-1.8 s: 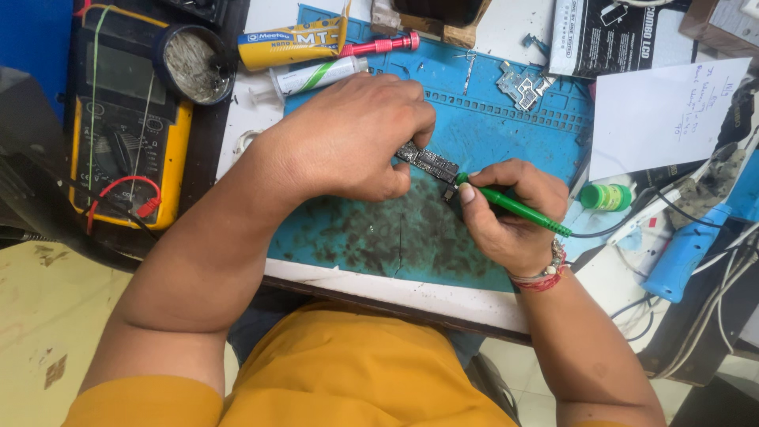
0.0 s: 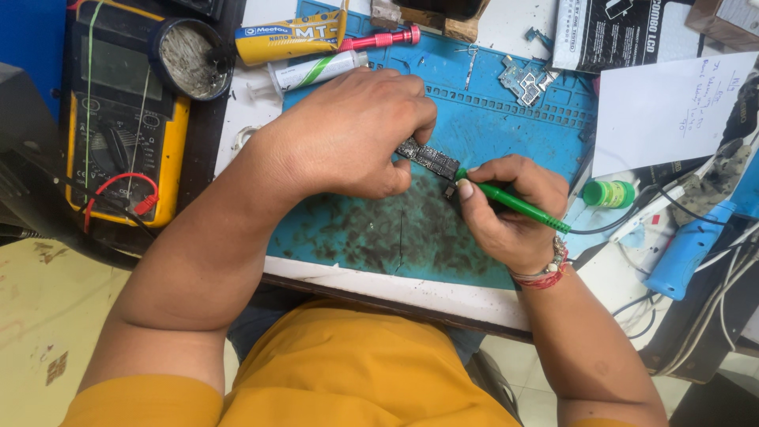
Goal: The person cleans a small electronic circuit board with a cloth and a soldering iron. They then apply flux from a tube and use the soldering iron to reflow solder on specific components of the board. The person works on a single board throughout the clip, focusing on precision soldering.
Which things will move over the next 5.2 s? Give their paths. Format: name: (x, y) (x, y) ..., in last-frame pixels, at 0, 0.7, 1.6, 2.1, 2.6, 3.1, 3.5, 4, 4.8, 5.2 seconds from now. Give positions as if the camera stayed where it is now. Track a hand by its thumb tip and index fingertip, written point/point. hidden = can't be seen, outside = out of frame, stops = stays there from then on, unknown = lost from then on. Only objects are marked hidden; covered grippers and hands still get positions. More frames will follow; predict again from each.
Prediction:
green soldering iron: (510, 202) (510, 202) (512, 201) (512, 206) (543, 185) (654, 199) hidden hidden hidden hidden
left hand: (394, 165)/(411, 142) (396, 165)/(411, 142) (397, 165)/(412, 142) (398, 167)/(413, 140) (400, 168)/(415, 140) (400, 167)/(412, 137) (405, 161)/(423, 128) (406, 164)/(421, 131) (402, 165)/(415, 136) (400, 167)/(421, 135)
right hand: (466, 177)/(477, 175) (466, 180)/(476, 178) (467, 177)/(477, 175) (467, 185)/(478, 183) (515, 159)/(525, 163) (615, 182)/(619, 187) outside unknown

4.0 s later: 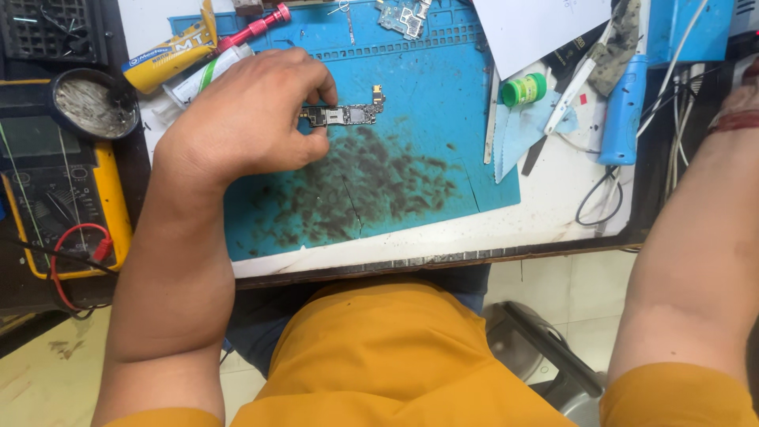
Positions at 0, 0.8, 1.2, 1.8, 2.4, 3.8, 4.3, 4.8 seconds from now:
small phone circuit board: (340, 115) (341, 121) (340, 125) (309, 137) stops
light blue cleaning cloth: (524, 129) (524, 129) (516, 132) (353, 125) (304, 86) (295, 103) (287, 105) (280, 107)
metal tweezers: (491, 115) (491, 115) (491, 115) (498, 102) (503, 93) (404, 115) (409, 134) (374, 101)
left hand: (319, 136)/(323, 101) (316, 139)/(319, 109) (314, 141)/(322, 105) (357, 121)/(359, 100) (314, 24)/(293, 58) (325, 46)/(326, 13) (348, 132)/(347, 126) (341, 102)/(336, 93)

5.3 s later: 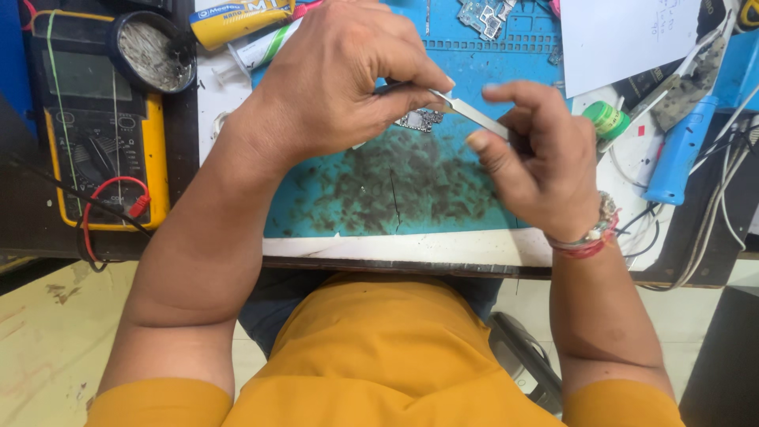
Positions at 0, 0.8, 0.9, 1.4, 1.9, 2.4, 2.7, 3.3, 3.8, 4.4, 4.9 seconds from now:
small phone circuit board: (415, 120) (415, 120) (415, 120) (415, 120) (415, 120) (407, 122) (413, 109) (385, 92) (379, 85) (379, 88) (388, 87)
light blue cleaning cloth: (382, 88) (438, 110) (468, 71) (542, 151) (572, 148) (540, 53) (550, 28) (485, 96) (476, 127) (471, 139) (461, 148)
metal tweezers: (478, 116) (455, 134) (460, 129) (534, 158) (596, 183) (564, 99) (578, 63) (541, 101) (523, 127) (504, 135) (499, 145)
left hand: (428, 105)/(435, 89) (454, 103)/(461, 111) (481, 101)/(490, 93) (483, 171)/(527, 118) (444, 147)/(437, 123) (381, 137)/(381, 115) (387, 132)/(389, 100) (378, 121)/(382, 93) (377, 120)/(383, 93) (378, 121)/(384, 95) (380, 121)/(380, 106)
right hand: (476, 130)/(493, 121) (479, 136)/(454, 122) (503, 117)/(505, 101) (535, 167)/(522, 144) (555, 90)/(569, 78) (471, 74)/(471, 54) (476, 42)/(477, 32) (427, 113)/(438, 105) (417, 122)/(433, 109) (421, 124)/(432, 110) (421, 135)/(425, 121)

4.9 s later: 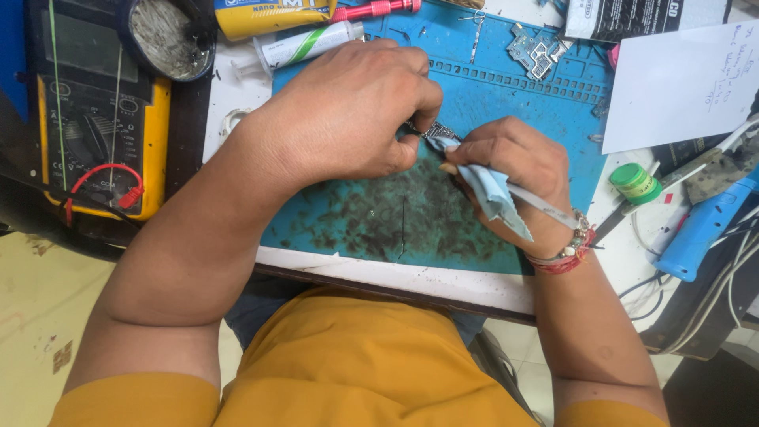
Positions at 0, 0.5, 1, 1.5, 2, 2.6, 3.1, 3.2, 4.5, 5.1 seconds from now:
small phone circuit board: (436, 133) (428, 130) (426, 127) (442, 123) (446, 117) (446, 119) (447, 120) (447, 119) (445, 121) (429, 141)
light blue cleaning cloth: (490, 192) (520, 158) (521, 143) (494, 184) (468, 197) (456, 193) (451, 194) (452, 195) (461, 205) (532, 168)
metal tweezers: (531, 199) (573, 182) (572, 179) (535, 211) (504, 228) (487, 231) (479, 237) (480, 236) (497, 248) (587, 202)
left hand: (407, 145)/(410, 128) (407, 145)/(419, 115) (408, 145)/(418, 115) (411, 143)/(407, 113) (409, 146)/(431, 115) (410, 145)/(423, 108) (411, 145)/(409, 114) (412, 143)/(410, 114) (410, 143)/(407, 115) (397, 144)/(415, 120)
right hand: (448, 167)/(457, 156) (455, 141)/(471, 134) (457, 139)/(474, 137) (452, 147)/(468, 135) (445, 169)/(448, 152) (445, 167)/(442, 152) (441, 173)/(438, 153) (442, 173)/(439, 155) (435, 179)/(447, 165) (464, 149)/(478, 140)

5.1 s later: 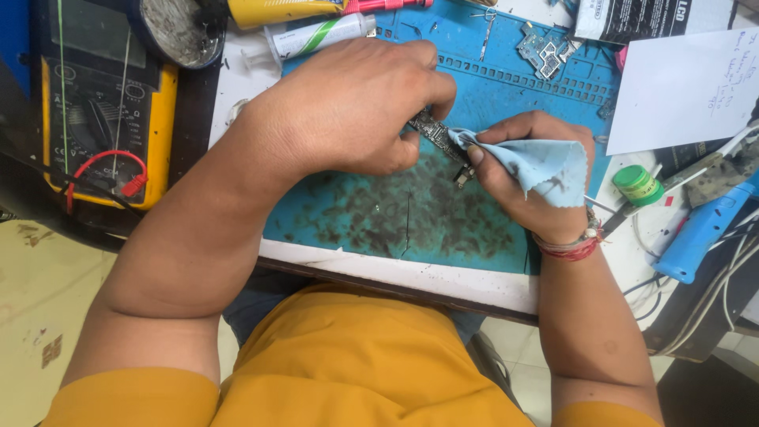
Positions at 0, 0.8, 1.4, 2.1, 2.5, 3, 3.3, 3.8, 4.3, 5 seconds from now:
small phone circuit board: (439, 138) (432, 131) (431, 128) (434, 128) (430, 128) (433, 127) (433, 112) (426, 110) (425, 107) (430, 115)
light blue cleaning cloth: (540, 167) (522, 173) (521, 171) (517, 175) (516, 173) (518, 174) (546, 160) (501, 175) (495, 173) (555, 149)
metal tweezers: (593, 202) (572, 200) (572, 199) (570, 203) (563, 206) (567, 205) (597, 205) (554, 206) (546, 201) (597, 192)
left hand: (406, 139)/(425, 116) (412, 139)/(424, 117) (411, 142)/(424, 115) (409, 141)/(426, 115) (410, 143)/(426, 116) (411, 142)/(424, 112) (426, 145)/(406, 121) (419, 149)/(420, 86) (418, 145)/(424, 83) (419, 150)/(428, 82)
right hand: (472, 147)/(487, 138) (460, 149)/(475, 140) (460, 149)/(473, 142) (458, 156)/(470, 144) (458, 151)/(470, 140) (461, 149)/(475, 140) (484, 132)/(499, 127) (454, 160)/(463, 143) (452, 161)/(456, 137) (499, 114)/(517, 107)

